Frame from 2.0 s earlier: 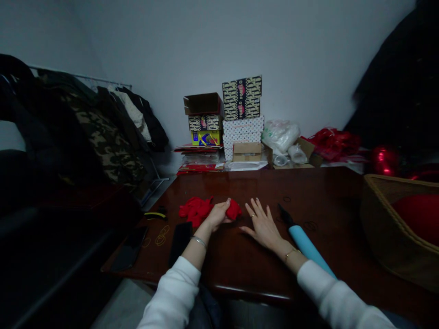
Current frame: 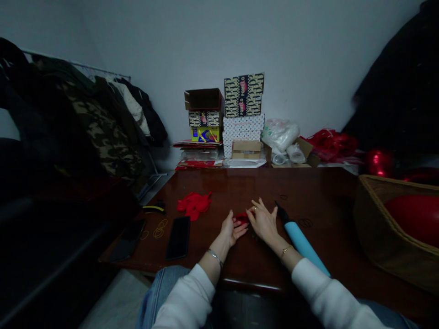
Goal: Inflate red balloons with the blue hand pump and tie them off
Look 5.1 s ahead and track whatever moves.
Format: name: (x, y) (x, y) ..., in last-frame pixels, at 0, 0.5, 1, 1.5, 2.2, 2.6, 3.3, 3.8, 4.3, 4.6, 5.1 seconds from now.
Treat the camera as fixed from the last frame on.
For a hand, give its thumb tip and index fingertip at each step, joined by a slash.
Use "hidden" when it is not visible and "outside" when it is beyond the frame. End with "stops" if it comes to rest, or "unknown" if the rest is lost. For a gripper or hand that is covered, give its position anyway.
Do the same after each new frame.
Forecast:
red balloon: (241, 217) (234, 210) (231, 209) (229, 211) (224, 208) (221, 205) (224, 206) (220, 207) (215, 203) (211, 203) (205, 201)
blue hand pump: (302, 242) (302, 242) (302, 242) (301, 239) (277, 234) (271, 240) (265, 239) (260, 237) (251, 235) (247, 238) (259, 245)
left hand: (230, 210)/(238, 217) (234, 205)/(244, 206) (239, 208)/(242, 204) (239, 209)/(238, 205) (227, 205)/(228, 202) (221, 202)/(222, 199) (231, 203)/(231, 201) (225, 198)/(235, 200) (220, 197)/(226, 203) (215, 196)/(221, 202) (213, 196)/(218, 202)
right hand: (250, 211)/(248, 215) (246, 210)/(244, 217) (247, 212)/(245, 218) (281, 226)/(283, 211) (271, 233)/(270, 214) (266, 242)/(261, 221) (259, 240)/(257, 220) (254, 238)/(254, 218) (244, 236)/(246, 216) (254, 245)/(244, 220) (271, 255)/(257, 230)

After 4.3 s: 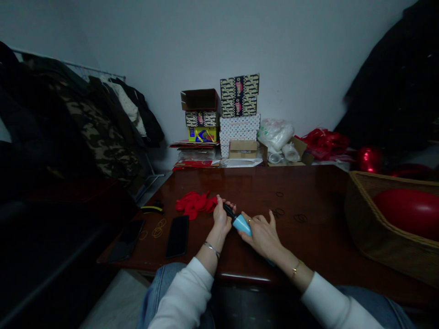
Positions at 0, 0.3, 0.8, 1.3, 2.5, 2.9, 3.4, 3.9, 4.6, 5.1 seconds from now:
red balloon: (213, 201) (209, 201) (203, 199) (209, 195) (216, 189) (211, 184) (209, 189) (204, 181) (220, 191) (211, 190)
blue hand pump: (248, 230) (244, 233) (256, 240) (248, 232) (257, 234) (275, 250) (285, 263) (271, 245) (265, 233) (277, 246)
left hand: (218, 195)/(224, 201) (213, 194)/(218, 200) (210, 195)/(215, 200) (220, 196)/(225, 203) (226, 190)/(229, 197) (221, 184)/(224, 192) (227, 188)/(231, 195) (213, 181)/(216, 187) (232, 191)/(237, 199) (221, 188)/(225, 195)
right hand: (242, 232)/(243, 213) (251, 240)/(241, 216) (267, 248)/(254, 226) (252, 236)/(246, 216) (256, 236)/(254, 216) (274, 253)/(270, 230) (269, 234)/(271, 214) (269, 251)/(269, 226) (262, 238)/(263, 215) (275, 251)/(273, 226)

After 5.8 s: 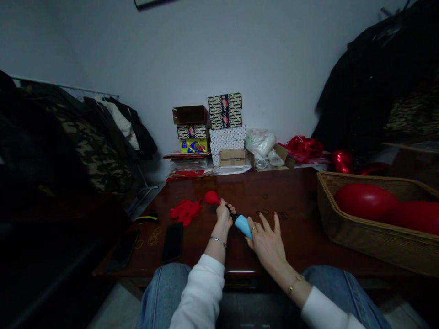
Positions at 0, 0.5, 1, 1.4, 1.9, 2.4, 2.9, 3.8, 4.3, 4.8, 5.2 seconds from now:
blue hand pump: (248, 230) (257, 237) (246, 226) (252, 235) (251, 228) (249, 230) (256, 232) (259, 236) (247, 225) (253, 235) (254, 232)
left hand: (223, 199)/(226, 204) (214, 196)/(217, 201) (223, 198)/(226, 203) (216, 196)/(219, 200) (224, 197)/(227, 201) (221, 194)/(224, 198) (222, 194)/(225, 198) (220, 194)/(224, 199) (225, 194)/(228, 201) (219, 198)/(223, 201) (223, 198)/(227, 203)
right hand: (249, 235)/(249, 218) (259, 243)/(258, 226) (246, 231)/(247, 215) (255, 241)/(254, 223) (250, 232)/(253, 217) (250, 236)/(252, 220) (257, 237)/(259, 222) (262, 243)/(262, 226) (248, 228)/(251, 215) (255, 241)/(257, 225) (256, 237)/(258, 222)

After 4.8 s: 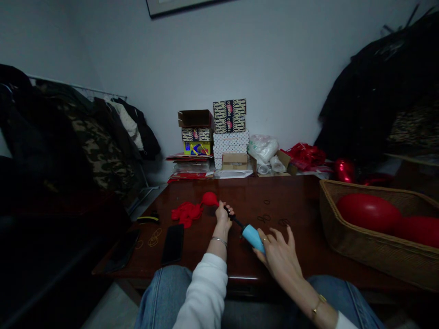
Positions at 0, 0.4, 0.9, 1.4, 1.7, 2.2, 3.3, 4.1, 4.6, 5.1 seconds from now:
blue hand pump: (255, 239) (256, 237) (252, 237) (257, 239) (249, 230) (256, 243) (259, 249) (249, 238) (259, 249) (245, 235)
right hand: (258, 246)/(259, 230) (258, 242)/(260, 227) (253, 242)/(255, 227) (259, 244)/(261, 229) (249, 234)/(252, 221) (259, 249)/(260, 232) (262, 255)/(263, 238) (249, 243)/(252, 229) (261, 254)/(263, 238) (245, 238)/(249, 226)

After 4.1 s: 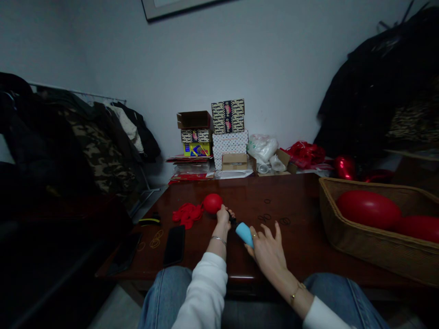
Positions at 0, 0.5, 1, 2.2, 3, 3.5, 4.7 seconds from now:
blue hand pump: (249, 238) (259, 248) (245, 234) (246, 232) (257, 238) (249, 235) (249, 238)
right hand: (249, 242)/(252, 228) (261, 253)/(263, 237) (245, 238)/(249, 225) (245, 236)/(249, 223) (259, 244)/(261, 229) (250, 241)/(253, 227) (251, 245)/(254, 229)

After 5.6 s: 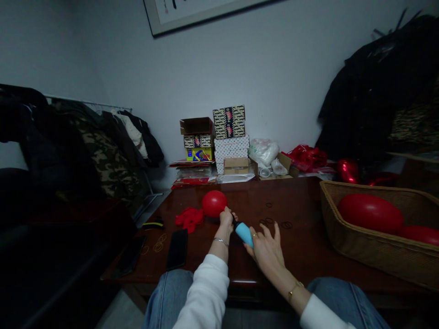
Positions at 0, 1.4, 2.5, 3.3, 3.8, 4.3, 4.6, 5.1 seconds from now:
red balloon: (214, 204) (209, 205) (208, 204) (212, 206) (203, 204) (208, 206) (211, 207) (207, 205)
blue hand pump: (248, 238) (252, 246) (256, 249) (246, 236) (261, 255) (247, 240) (247, 241) (261, 255)
left hand: (228, 206)/(230, 210) (220, 206)/(222, 209) (220, 207)/(223, 209) (225, 208)/(228, 211) (217, 205)/(219, 208) unknown
right hand: (248, 241)/(252, 228) (253, 251)/(255, 236) (257, 254)/(259, 239) (244, 240)/(248, 228) (264, 260)/(264, 244) (247, 243)/(250, 231) (247, 246)/(250, 233) (263, 259)/(264, 245)

